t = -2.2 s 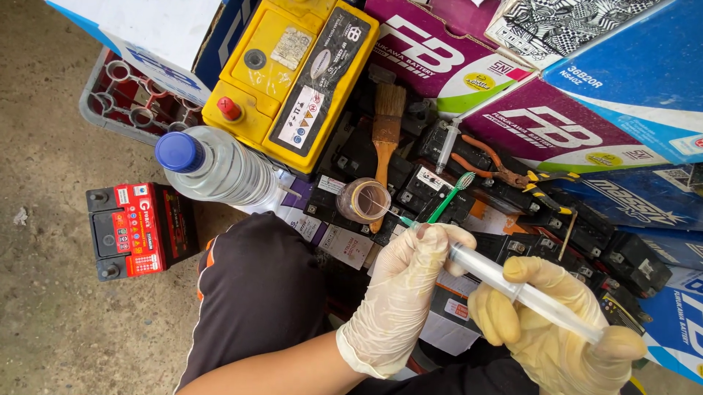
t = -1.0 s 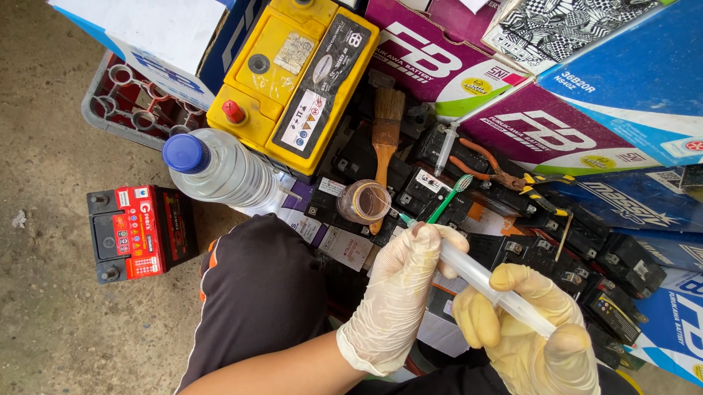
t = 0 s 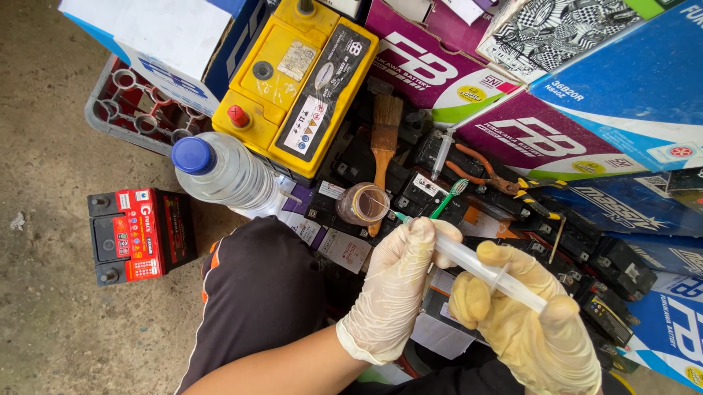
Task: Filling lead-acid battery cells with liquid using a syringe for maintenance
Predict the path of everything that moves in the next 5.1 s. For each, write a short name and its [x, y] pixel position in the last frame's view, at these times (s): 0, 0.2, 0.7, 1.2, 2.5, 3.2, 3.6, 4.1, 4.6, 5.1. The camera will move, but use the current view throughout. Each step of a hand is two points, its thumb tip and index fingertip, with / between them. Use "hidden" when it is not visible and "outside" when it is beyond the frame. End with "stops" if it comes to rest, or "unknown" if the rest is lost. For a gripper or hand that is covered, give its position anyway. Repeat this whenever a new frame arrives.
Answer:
large clear syringe with needle: [475, 263] [475, 257] [466, 254] [456, 252] [651, 283] [624, 270] [616, 279] [596, 273] [599, 276] [602, 277]
left hand: [424, 221]/[460, 242] [423, 222]/[461, 232] [423, 228]/[453, 241] [422, 232]/[452, 239] [600, 236]/[598, 248] [580, 252]/[593, 233] [585, 292]/[614, 276] [565, 286]/[591, 271] stops
right hand: [566, 302]/[484, 252] [571, 284]/[484, 254] [546, 286]/[475, 257] [527, 279]/[470, 265] [654, 276]/[672, 252] [608, 267]/[636, 262] [631, 292]/[622, 258] [610, 274]/[600, 259] [617, 277]/[612, 265] [623, 280]/[615, 264]

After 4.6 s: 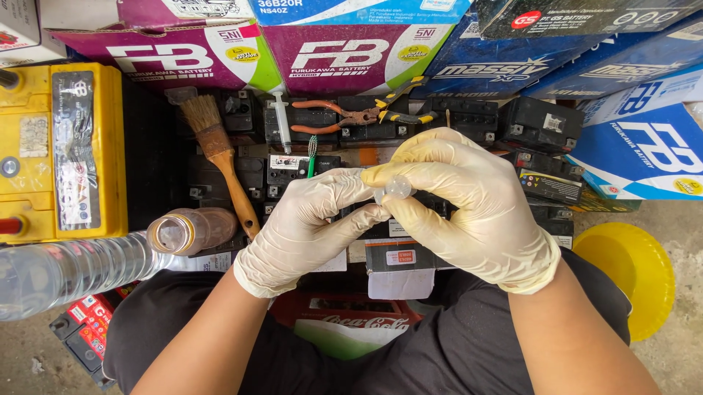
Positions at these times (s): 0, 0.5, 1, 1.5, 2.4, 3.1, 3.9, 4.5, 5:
large clear syringe with needle: [391, 191] [391, 192] [387, 184] [385, 167] [385, 164] [385, 166] [397, 177] [444, 178] [404, 196]
left hand: [382, 213]/[394, 182] [382, 217]/[394, 186] [382, 213]/[392, 183] [386, 203]/[393, 168] [386, 202]/[396, 178] [385, 206]/[392, 175] [389, 213]/[399, 178] [365, 219]/[369, 157] [356, 299]/[382, 249]
right hand: [385, 190]/[375, 180] [384, 192]/[373, 179] [379, 184]/[366, 169] [391, 164]/[369, 147] [383, 153]/[374, 134] [384, 157]/[370, 141] [401, 173]/[384, 149] [461, 159]/[452, 173] [450, 191]/[471, 148]

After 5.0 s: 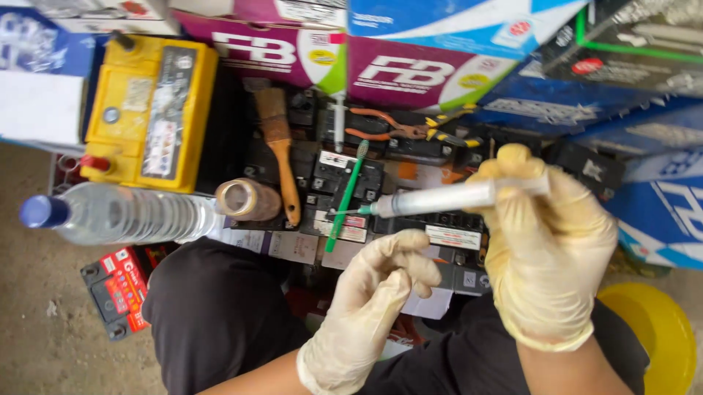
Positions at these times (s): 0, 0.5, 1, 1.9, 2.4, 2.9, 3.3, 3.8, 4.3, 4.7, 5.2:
large clear syringe with needle: [456, 197] [325, 237] [307, 244] [296, 233] [348, 230] [528, 179] [493, 181] [471, 178] [444, 187] [457, 186] [455, 179]
left hand: [402, 276]/[425, 243] [280, 220]/[328, 220] [271, 224]/[318, 228] [263, 217]/[308, 222] [268, 231]/[319, 264] [358, 257]/[389, 258] [400, 157]/[418, 161] [401, 164]/[413, 164] [434, 212]/[451, 188] [404, 190]/[421, 157] [370, 203]/[376, 165]
right hand: [500, 198]/[526, 164] [377, 285]/[360, 218] [348, 276]/[323, 245] [335, 246]/[314, 234] [368, 251]/[367, 226] [568, 157]/[613, 106] [500, 165]/[523, 126] [466, 164]/[478, 133] [443, 188]/[432, 167] [451, 183]/[445, 161] [439, 189]/[446, 154]

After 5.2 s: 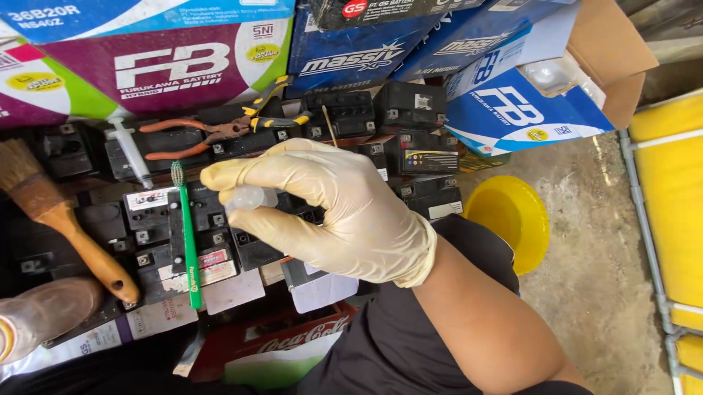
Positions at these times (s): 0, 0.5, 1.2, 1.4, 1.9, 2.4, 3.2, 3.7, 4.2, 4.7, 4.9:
large clear syringe with needle: [248, 200] [252, 205] [249, 233] [246, 227] [245, 232] [241, 220] [244, 223] [239, 222] [238, 216] [244, 210] [236, 205]
left hand: [100, 316]/[148, 218] [222, 240]/[229, 191] [263, 246]/[268, 216] [259, 243]/[266, 214] [261, 245]/[267, 219] [260, 241]/[266, 205] [263, 240]/[269, 217] [259, 242]/[266, 219] [263, 242]/[264, 203] [259, 240]/[260, 212] [256, 236]/[261, 205]
right hand: [236, 218]/[217, 176] [240, 219]/[231, 195] [239, 249]/[222, 219] [233, 244]/[212, 216] [227, 251]/[214, 229] [231, 233]/[206, 208] [229, 238]/[205, 216] [225, 239]/[204, 215] [226, 231]/[213, 216] [383, 348]/[328, 155] outside

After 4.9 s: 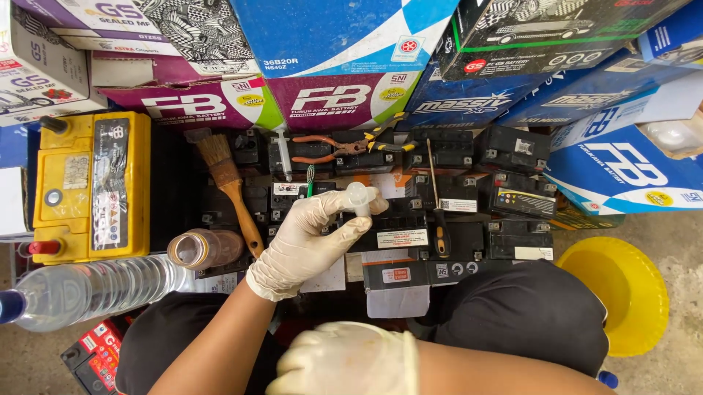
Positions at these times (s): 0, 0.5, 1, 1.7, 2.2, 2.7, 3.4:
right hand: outside/[283, 392] [405, 210]/[409, 147] [360, 206]/[350, 192] [362, 207]/[353, 200] [359, 203]/[345, 188] [366, 198]/[354, 185] [360, 205]/[351, 186]

